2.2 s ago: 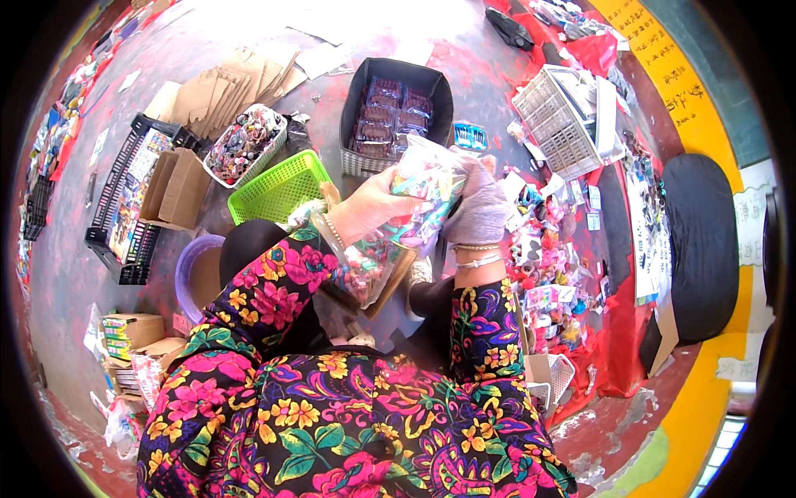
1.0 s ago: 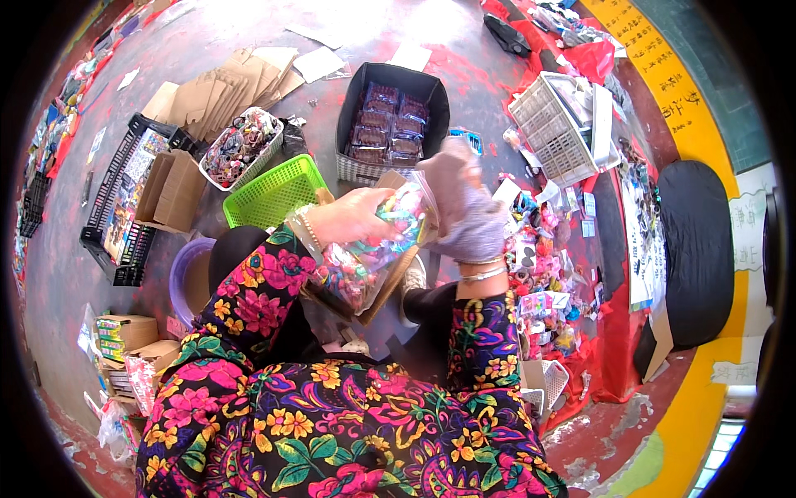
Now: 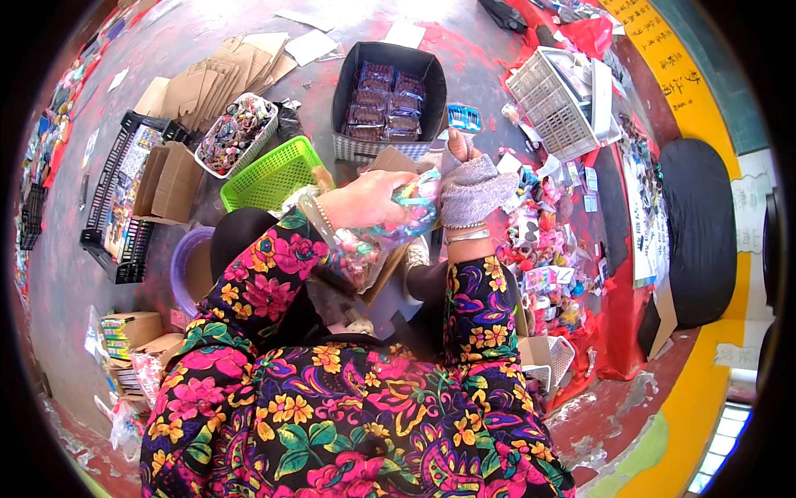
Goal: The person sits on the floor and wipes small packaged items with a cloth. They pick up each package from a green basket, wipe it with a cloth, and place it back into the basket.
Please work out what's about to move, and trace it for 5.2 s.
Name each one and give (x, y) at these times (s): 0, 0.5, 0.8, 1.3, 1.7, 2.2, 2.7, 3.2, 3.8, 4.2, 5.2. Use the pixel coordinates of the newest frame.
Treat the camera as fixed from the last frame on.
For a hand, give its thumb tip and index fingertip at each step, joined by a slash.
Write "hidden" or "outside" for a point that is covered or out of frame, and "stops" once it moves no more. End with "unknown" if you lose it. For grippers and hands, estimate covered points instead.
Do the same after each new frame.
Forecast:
mauve wiping cloth: (473, 189) (490, 182) (454, 181) (450, 187) (435, 195) (445, 173) (449, 220) (447, 218) (429, 217) (432, 221) (416, 203)
clear zip bag of pastel multicolored items: (413, 205) (408, 194) (395, 149) (398, 155) (387, 137) (365, 121) (148, 169) (226, 184) (239, 198) (243, 201) (289, 216)
left hand: (411, 221)/(416, 184) (405, 205)/(412, 178) (392, 144)/(403, 135) (389, 136)/(402, 135) (379, 127)/(393, 120) (358, 110)/(369, 101) (212, 138)/(217, 128) (269, 206)/(267, 196) (271, 218)/(270, 209) (276, 228)/(272, 207) (255, 192)/(255, 192)
right hand: (463, 130)/(437, 141) (485, 131)/(482, 150) (448, 152)/(438, 126) (420, 153)/(425, 139) (438, 138)/(419, 137) (427, 168)/(460, 140) (434, 213)/(446, 184) (439, 213)/(465, 179) (421, 208)/(440, 176) (445, 181)/(437, 178) (420, 185)/(426, 165)

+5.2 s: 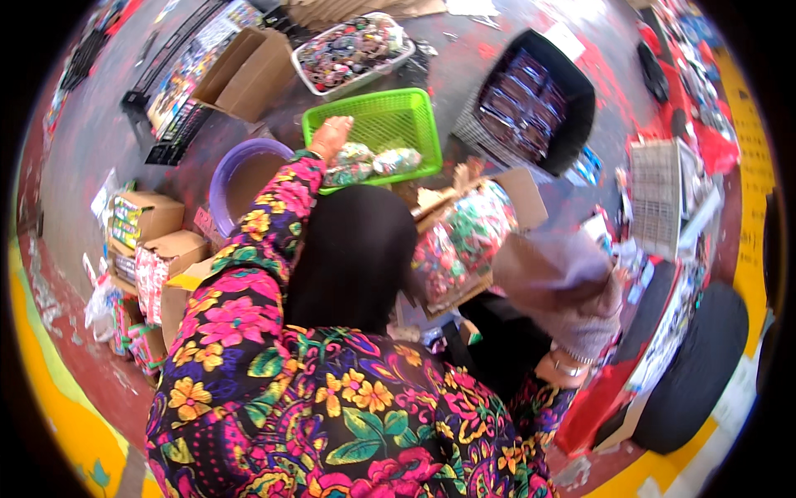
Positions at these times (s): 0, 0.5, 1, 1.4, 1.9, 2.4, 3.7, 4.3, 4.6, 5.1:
mauve wiping cloth: (560, 286) (614, 276) (605, 256) (599, 249) (609, 258) (591, 266) (584, 278) (570, 257) (568, 257) (573, 251)
clear zip bag of teal and pink items: (480, 220) (480, 220) (492, 222) (494, 222) (577, 219) (568, 244) (550, 254) (530, 271) (539, 254) (545, 252)
left hand: (351, 120)/(349, 118) (502, 170)/(509, 148) (463, 227)/(482, 212) (484, 231)/(486, 209) (570, 191)/(576, 179) (572, 249)/(584, 219) (544, 249)/(568, 225) (560, 253)/(572, 233) (557, 244)/(567, 221) (566, 225)/(571, 209)
right hand: (579, 281)/(586, 253) (617, 249)/(623, 240) (601, 231)/(619, 224) (601, 230)/(622, 223) (644, 250)/(635, 219) (617, 220)/(607, 212) (588, 236)/(584, 226) (582, 239)/(589, 210) (572, 222)/(569, 207) (588, 221)/(579, 204)

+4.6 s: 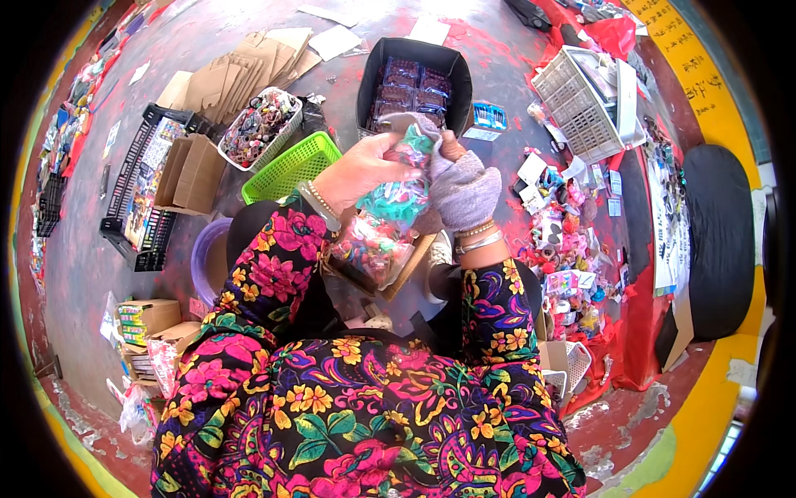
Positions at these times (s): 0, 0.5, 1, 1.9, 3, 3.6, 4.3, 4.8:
mauve wiping cloth: (460, 183) (465, 176) (490, 160) (457, 176) (419, 169) (482, 177) (448, 173) (447, 168)
clear zip bag of teal and pink items: (400, 184) (405, 180) (403, 155) (402, 133) (405, 137) (414, 189) (396, 199) (394, 163)
left hand: (420, 170)/(429, 152) (417, 152)/(425, 141) (399, 127)/(407, 124) (382, 109)/(393, 103) (383, 110)/(422, 122) (414, 152)/(434, 147) (405, 152)/(425, 150) (387, 117)/(408, 117)
right hand: (438, 151)/(435, 143) (459, 143)/(443, 136) (466, 142)/(473, 125) (411, 165)/(420, 136) (389, 186)/(399, 150) (453, 154)/(448, 129) (424, 163)/(425, 146) (426, 146)/(425, 127)

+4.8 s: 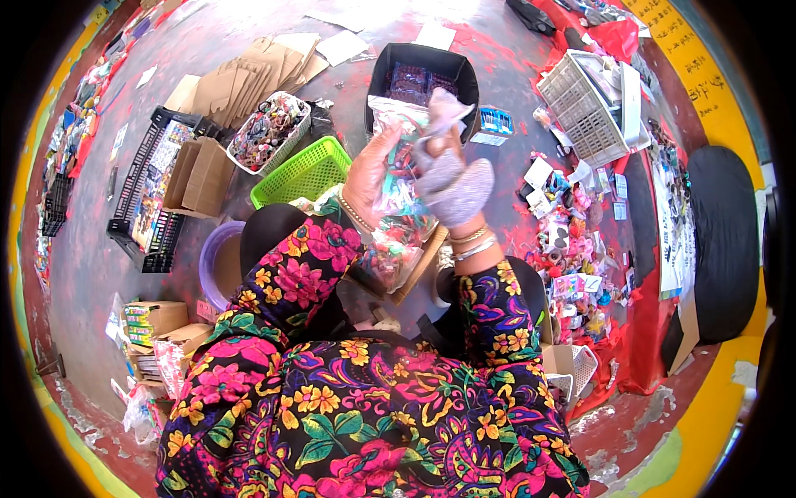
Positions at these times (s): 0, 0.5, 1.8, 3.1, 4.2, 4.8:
mauve wiping cloth: (453, 172) (449, 192) (478, 188) (465, 238) (458, 267) (455, 275)
clear zip bag of teal and pink items: (400, 168) (392, 142) (410, 126) (320, 174) (324, 199) (326, 201)
left hand: (393, 123)/(413, 122) (382, 112)/(396, 111) (430, 143)/(425, 121) (332, 182)/(327, 182) (337, 199)/(331, 203) (342, 212)/(335, 199)
right hand: (431, 150)/(430, 132) (416, 163)/(416, 151) (464, 153)/(469, 140) (486, 244)/(486, 211) (474, 272)/(487, 227) (476, 277)/(481, 236)

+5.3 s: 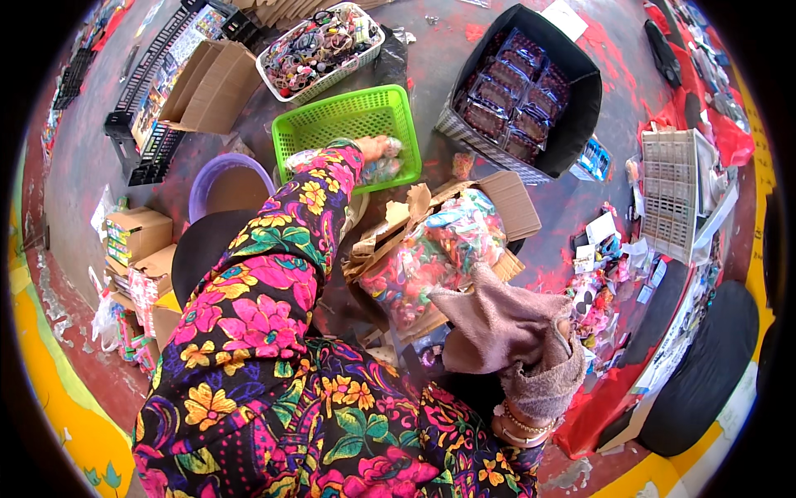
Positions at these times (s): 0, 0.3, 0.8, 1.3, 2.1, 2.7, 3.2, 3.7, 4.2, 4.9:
mauve wiping cloth: (512, 339) (528, 335) (604, 302) (592, 270) (597, 263) (589, 249) (558, 270) (561, 288) (571, 299) (569, 284)
clear zip bag of teal and pink items: (383, 147) (383, 147) (428, 183) stops
clear zip bag of blue and pink items: (464, 229) (464, 229) (464, 229) (484, 215) (564, 272) (559, 363) (545, 364) (542, 341) (555, 360) (575, 360)
left hand: (386, 148)/(387, 145) (374, 147)/(375, 143) (480, 108)/(476, 99) (454, 189)/(477, 167) (529, 182)/(539, 166) (521, 273)/(544, 233) (521, 273)/(554, 229) (513, 273)/(531, 238) (514, 287)/(537, 245) (524, 249)/(540, 218)
right hand: (527, 345)/(553, 318) (522, 339)/(564, 306) (601, 295)/(639, 280) (636, 281)/(626, 245) (619, 256)/(625, 229) (570, 246)/(598, 232) (553, 234)/(540, 221) (564, 241)/(566, 249) (602, 255)/(585, 252) (564, 240)/(571, 237)

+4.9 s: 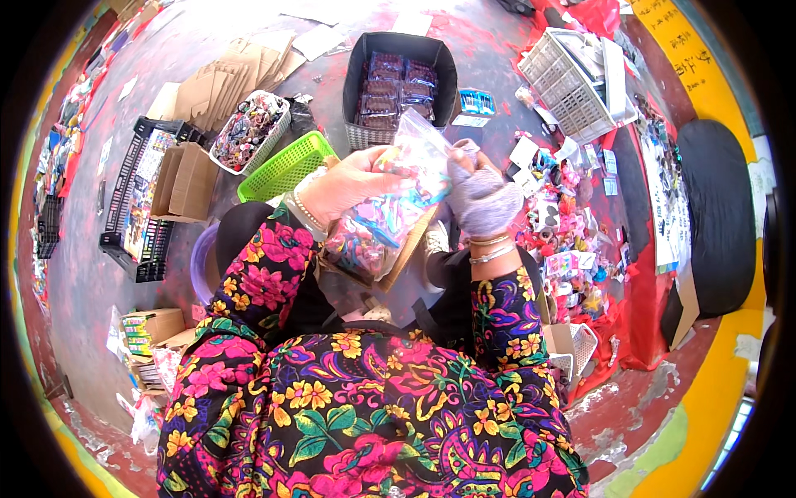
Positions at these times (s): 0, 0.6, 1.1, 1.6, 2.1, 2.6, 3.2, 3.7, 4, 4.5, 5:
mauve wiping cloth: (483, 195) (508, 181) (426, 190) (448, 188) (452, 184) (457, 187) (442, 178) (457, 197) (478, 183) (451, 173) (406, 178)
clear zip bag of blue and pink items: (408, 174) (406, 172) (396, 173) (413, 175) (399, 149) (412, 152) (382, 160) (414, 196) (409, 205) (396, 172) (359, 147)
left hand: (404, 182)/(414, 159) (404, 155)/(421, 160) (390, 145)/(416, 144) (407, 159)/(423, 150) (370, 126)/(402, 127) (402, 149)/(396, 127) (365, 119)/(412, 126) (414, 157)/(444, 166) (411, 167)/(431, 177) (383, 132)/(419, 141) (358, 119)/(379, 116)
right hand: (445, 161)/(455, 158) (510, 149)/(490, 143) (397, 165)/(401, 138) (422, 146)/(423, 142) (435, 139)/(417, 143) (433, 140)/(431, 148) (413, 163)/(422, 129) (448, 137)/(431, 137) (451, 142)/(436, 148) (423, 142)/(428, 114) (381, 179)/(379, 141)

